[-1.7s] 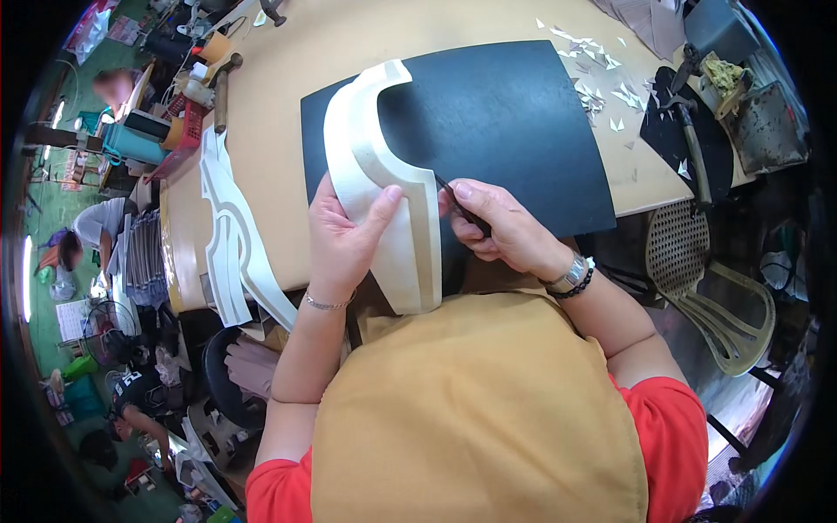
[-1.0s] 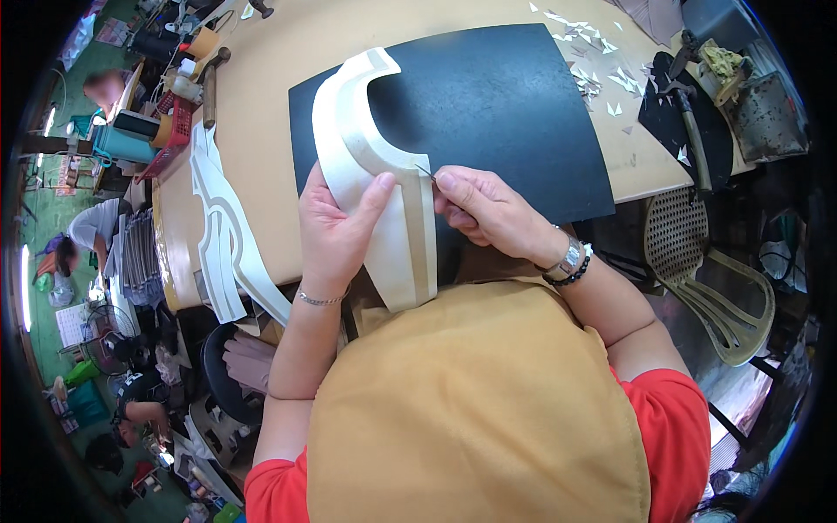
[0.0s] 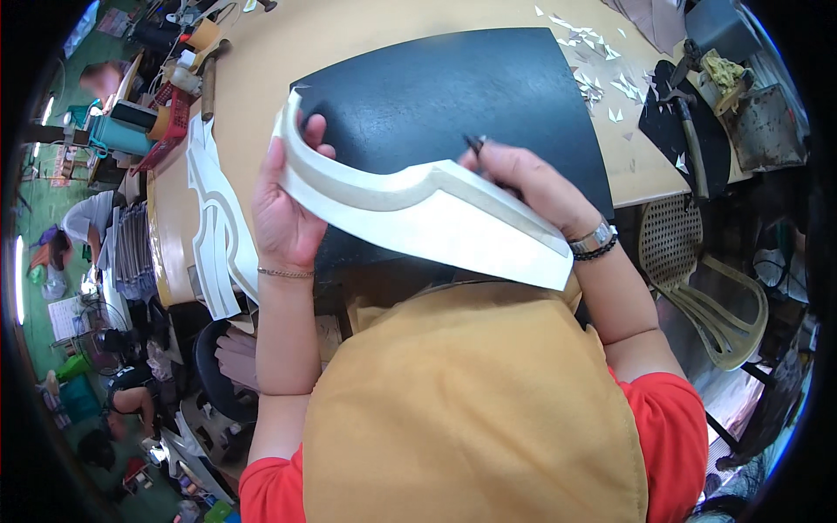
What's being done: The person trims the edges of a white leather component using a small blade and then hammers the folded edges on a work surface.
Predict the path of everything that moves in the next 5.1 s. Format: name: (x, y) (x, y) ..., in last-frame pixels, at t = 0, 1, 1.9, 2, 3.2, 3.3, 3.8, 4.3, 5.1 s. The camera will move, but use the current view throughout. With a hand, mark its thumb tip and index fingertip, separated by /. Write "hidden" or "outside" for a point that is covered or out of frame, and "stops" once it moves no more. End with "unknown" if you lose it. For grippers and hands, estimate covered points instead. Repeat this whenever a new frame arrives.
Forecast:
white curved leather piece: (386, 209) (384, 185) (401, 178) (401, 178) (380, 147) (381, 146) (380, 159) (383, 167) (382, 170)
small black thread snips: (484, 157) (444, 171) (442, 159) (443, 159) (559, 107) (584, 103) (453, 213) (438, 217) (438, 207)
left hand: (270, 149)/(293, 113) (385, 167)/(375, 143) (412, 174)/(407, 153) (412, 174)/(407, 152) (381, 186)/(370, 138) (390, 195)/(374, 136) (392, 210)/(386, 148) (392, 216)/(387, 153) (393, 219)/(386, 155)
right hand: (472, 156)/(442, 154) (446, 156)/(424, 185) (441, 148)/(416, 179) (441, 148)/(416, 179) (586, 86)/(539, 77) (603, 80)/(551, 69) (442, 189)/(436, 222) (426, 198)/(435, 235) (426, 193)/(440, 229)

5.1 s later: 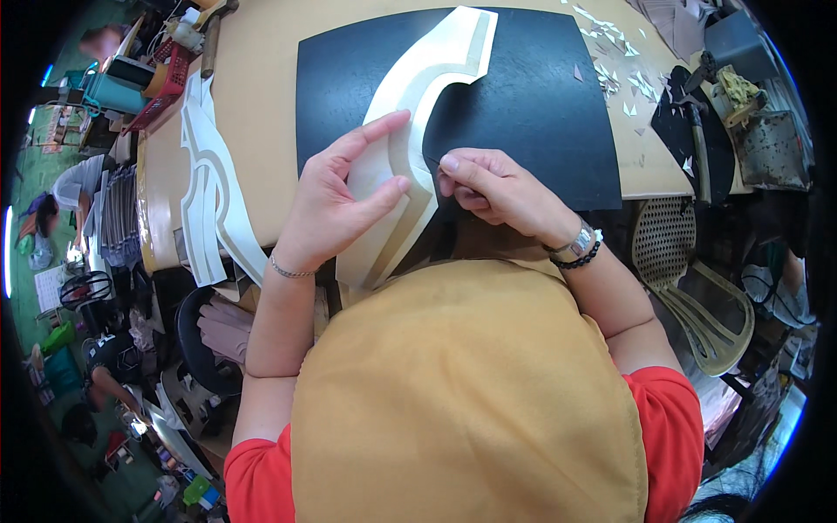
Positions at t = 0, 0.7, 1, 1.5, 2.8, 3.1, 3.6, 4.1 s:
white curved leather piece: (398, 131) (401, 132) (398, 131) (397, 116) (399, 144) (396, 141) (398, 149) (399, 148)
small black thread snips: (452, 175) (452, 175) (455, 171) (466, 172) (466, 175) (471, 175) (460, 174) (455, 175)
left hand: (404, 183)/(403, 115) (408, 188)/(405, 120) (405, 186)/(403, 118) (393, 172)/(390, 121) (373, 178)/(389, 128) (370, 173)/(386, 125) (375, 177)/(390, 127) (378, 176)/(394, 126)
right hand: (442, 158)/(452, 198) (442, 155)/(451, 194) (448, 156)/(457, 197) (456, 153)/(461, 192) (454, 146)/(452, 189) (461, 151)/(463, 193) (450, 151)/(457, 193) (446, 154)/(452, 195)

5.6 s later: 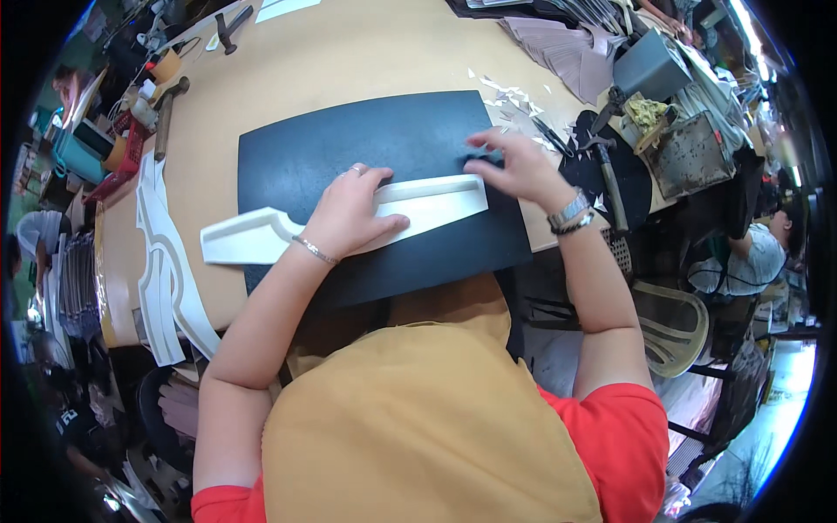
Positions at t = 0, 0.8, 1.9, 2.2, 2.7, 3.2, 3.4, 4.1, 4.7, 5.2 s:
white curved leather piece: (351, 220) (359, 239) (351, 248) (346, 249) (349, 250) (347, 225) (354, 225) (355, 230) stops
hammer with black-taped wooden handle: (608, 177) (608, 177) (451, 188) (430, 185) (403, 199) (436, 204) (432, 211) (427, 214) (420, 204) (414, 210)
left hand: (399, 213)/(388, 172) (416, 195)/(422, 188) (382, 197)/(389, 190) (376, 205)/(380, 196) (366, 238)/(348, 215) (356, 231)/(341, 219) (366, 222)/(351, 213) (371, 219)/(372, 206) (366, 216)/(363, 203) (367, 225)/(362, 213)
right hand: (475, 165)/(474, 141) (474, 179)/(462, 166) (470, 196)/(485, 191) (455, 198)/(473, 193) (430, 207)/(448, 199) (445, 221)/(457, 209) (438, 231)/(454, 221) (437, 235)/(456, 227) (430, 222)/(446, 209) (428, 226)/(444, 212)

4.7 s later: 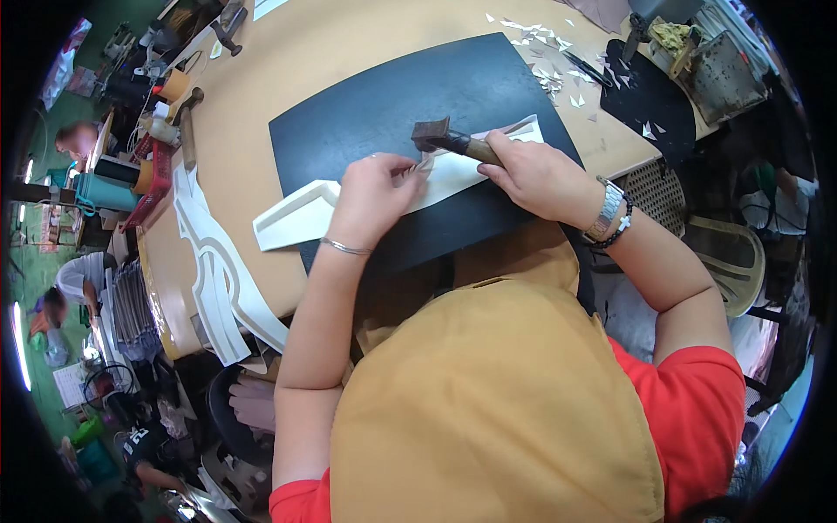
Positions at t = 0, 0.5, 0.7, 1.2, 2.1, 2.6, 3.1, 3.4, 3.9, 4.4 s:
white curved leather piece: (408, 194) (408, 196) (416, 195) (416, 200) (424, 201) (433, 192) (438, 186) (436, 184) (439, 171) (441, 174)
left hand: (416, 173)/(410, 161) (418, 182)/(411, 171) (427, 175)/(415, 160) (420, 186)/(417, 175) (427, 189)/(423, 176) (431, 185)/(423, 172) (434, 178)/(426, 172) (435, 187)/(422, 181) (425, 181)/(414, 169) (429, 182)/(422, 175)
right hand: (483, 167)/(497, 152) (482, 171)/(496, 155) (484, 167)/(501, 153) (482, 166)/(501, 155) (484, 168)/(503, 157) (494, 155)/(512, 145) (495, 161)/(513, 148) (491, 171)/(508, 157) stops

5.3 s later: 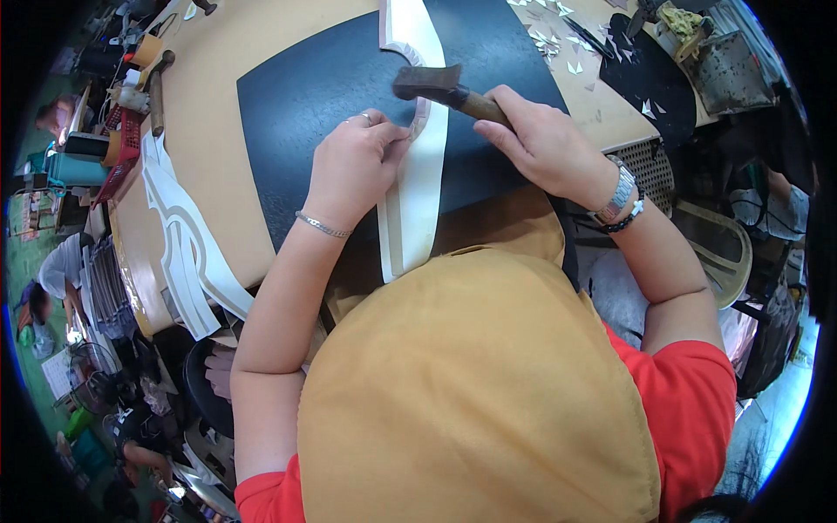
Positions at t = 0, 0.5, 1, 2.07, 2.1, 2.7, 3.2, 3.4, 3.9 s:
white curved leather piece: (432, 120) (431, 119) (429, 122) (430, 125) (430, 125) (431, 128) (427, 121) (423, 112) (413, 96)
hammer with black-taped wooden handle: (471, 103) (471, 104) (470, 117) (469, 117) (470, 117) (464, 124) (429, 134) (432, 111) (438, 111)
left hand: (402, 143)/(402, 132) (404, 142)/(400, 132) (391, 152)/(388, 139) (392, 152)/(388, 139) (392, 152)/(388, 139) (390, 165)/(388, 150) (398, 179)/(350, 141) (388, 171)/(349, 134) (370, 139)/(357, 122)
right hand: (481, 129)/(504, 118) (486, 131)/(510, 119) (488, 141)/(511, 132) (488, 141)/(511, 130) (488, 141)/(512, 131) (479, 148)/(503, 136) (454, 156)/(477, 143) (458, 138)/(482, 125) (464, 135)/(490, 125)

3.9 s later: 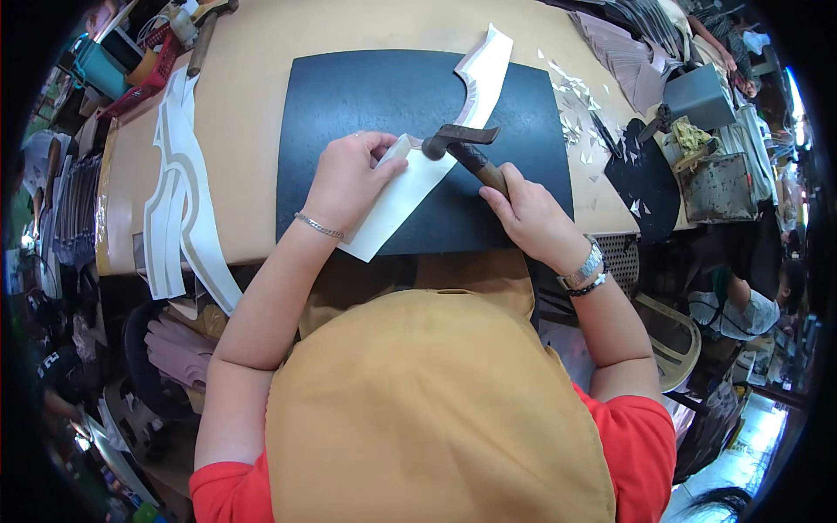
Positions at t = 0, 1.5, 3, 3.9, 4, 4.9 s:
white curved leather piece: (451, 141) (446, 159) (394, 126) (431, 155) (432, 159) (434, 168)
hammer with black-taped wooden handle: (479, 163) (436, 176) (633, 176) stops
left hand: (401, 165)/(393, 145) (367, 215)/(369, 196) (347, 108)/(389, 99) (498, 127)/(501, 109) (500, 129)/(503, 116) (504, 112)/(507, 105)
right hand: (484, 190)/(506, 188) (446, 199)/(467, 192) (435, 246)/(434, 242) (526, 122)/(523, 116) (529, 124)/(526, 120) (615, 181)/(625, 180)

